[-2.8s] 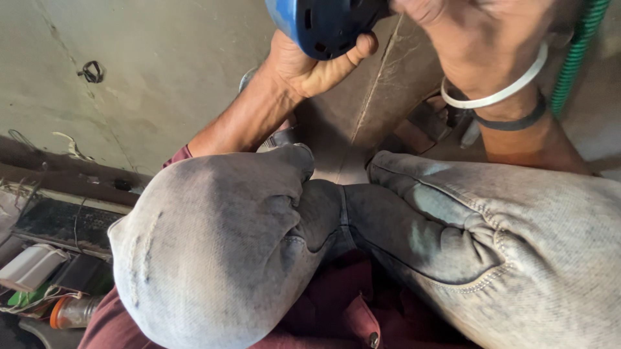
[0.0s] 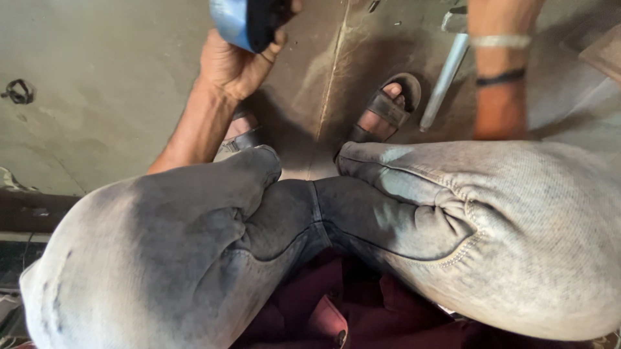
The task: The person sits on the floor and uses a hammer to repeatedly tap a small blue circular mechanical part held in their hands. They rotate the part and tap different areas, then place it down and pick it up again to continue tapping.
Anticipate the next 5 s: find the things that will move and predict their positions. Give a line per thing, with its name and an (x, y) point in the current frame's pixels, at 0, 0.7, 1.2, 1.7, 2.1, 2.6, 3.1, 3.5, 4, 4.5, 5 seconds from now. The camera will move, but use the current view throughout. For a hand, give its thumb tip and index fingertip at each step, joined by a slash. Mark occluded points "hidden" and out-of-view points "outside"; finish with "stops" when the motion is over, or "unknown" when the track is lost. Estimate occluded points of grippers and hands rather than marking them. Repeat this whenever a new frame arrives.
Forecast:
blue round motor cover: (248, 19) (299, 17) outside (306, 24) (282, 10) (289, 4) (294, 4) (306, 20) (302, 13) (295, 2) (288, 8)
long metal nail punch: hidden (477, 49) (409, 0) (374, 17) (358, 16) (340, 34) (331, 25) (334, 24) (330, 24) (331, 31) (361, 68)
left hand: (248, 10)/outside (278, 8)/outside outside (309, 39)/(312, 17) (289, 12)/outside (300, 12)/outside (306, 12)/outside (322, 21)/(307, 15) (315, 15)/(298, 15) (303, 11)/outside (282, 1)/outside
right hand: outside (448, 21)/outside outside (318, 24)/outside (348, 28)/outside (355, 35)/(353, 20) (353, 22)/(347, 11) (360, 39)/(358, 23) (357, 23)/(358, 21) (346, 27)/(345, 15) (389, 46)/(402, 29)

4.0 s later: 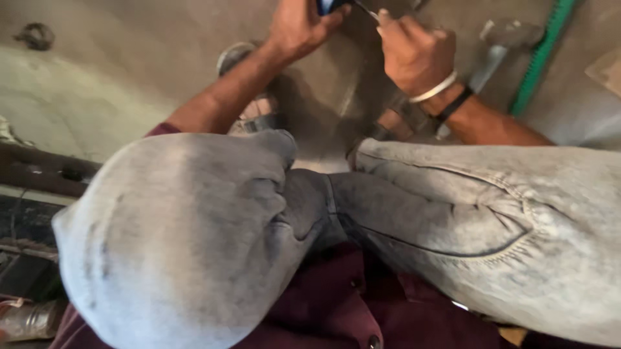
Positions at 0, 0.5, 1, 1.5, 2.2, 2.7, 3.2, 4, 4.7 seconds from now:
blue round motor cover: (332, 6) outside outside (352, 3) outside outside outside (418, 5) (421, 13)
long metal nail punch: (374, 15) (376, 21) (398, 64) stops
left hand: (345, 10)/(327, 7) (335, 4)/outside outside (348, 1)/outside outside outside (371, 24)/outside (394, 63)/(416, 21) (397, 58)/(421, 1)
right hand: (388, 23)/(389, 22) (377, 25)/(379, 13) (414, 52)/(430, 37) (444, 21)/(453, 14) outside outside outside outside outside

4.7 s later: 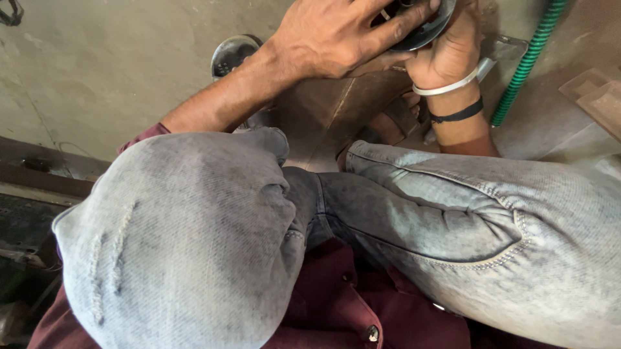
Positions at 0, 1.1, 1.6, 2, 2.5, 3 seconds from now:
blue round motor cover: (415, 19) hidden (334, 17) (340, 20) (341, 22) (345, 25)
long metal nail punch: (397, 67) (397, 67) (397, 65) (396, 27) (396, 21) (398, 7)
right hand: outside (396, 19)/(407, 16) (394, 68)/(405, 61) (396, 34)/(390, 14) (402, 34)/(395, 17) (407, 36)/(397, 20)

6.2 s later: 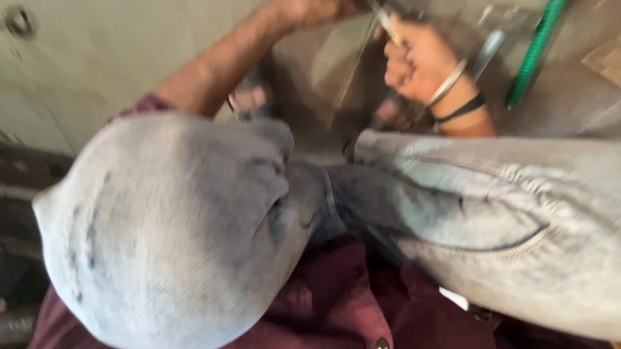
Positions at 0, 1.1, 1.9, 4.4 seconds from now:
right hand: (391, 33)/(390, 28) (414, 21)/(421, 13) (404, 2)/outside outside/(405, 3)

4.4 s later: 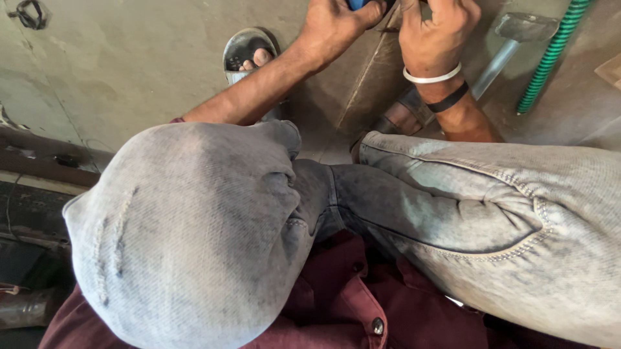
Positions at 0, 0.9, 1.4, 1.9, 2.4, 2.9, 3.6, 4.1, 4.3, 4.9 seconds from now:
blue round motor cover: (369, 5) outside (345, 2) (349, 2) outside outside outside outside (354, 1) outside
hammer with green ribbed handle: (557, 44) (557, 44) (545, 56) (444, 49) (435, 39) (434, 39) (434, 36) (436, 36) (468, 41) (464, 61)
left hand: (381, 2)/(377, 1) (360, 7)/(349, 5) outside outside outside outside outside outside (350, 9)/outside (365, 4)/outside
right hand: outside/(418, 1) outside outside (417, 30)/(425, 37) outside (398, 1)/outside outside outside (447, 22)/outside (431, 7)/outside

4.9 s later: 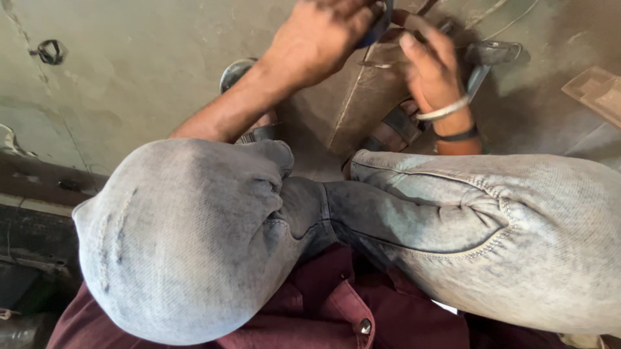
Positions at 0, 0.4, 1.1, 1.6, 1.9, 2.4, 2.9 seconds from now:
blue round motor cover: (375, 21) (347, 48) (341, 39) (348, 43) (343, 43) (356, 42) (351, 45)
metal bearing retainer plate: hidden hidden (344, 42) (426, 34) (411, 48) (413, 46) (362, 49)
left hand: (350, 39)/(362, 11) (340, 61)/(355, 22) (322, 51)/(309, 13) (330, 47)/(333, 25) (323, 43)/(324, 26) (350, 55)/(351, 27) (337, 37)/(340, 20)
right hand: (408, 39)/(397, 15) (357, 50)/(349, 31) (344, 57)/(348, 26) (404, 55)/(429, 13) (389, 71)/(415, 36) (394, 66)/(421, 29) (359, 66)/(372, 34)

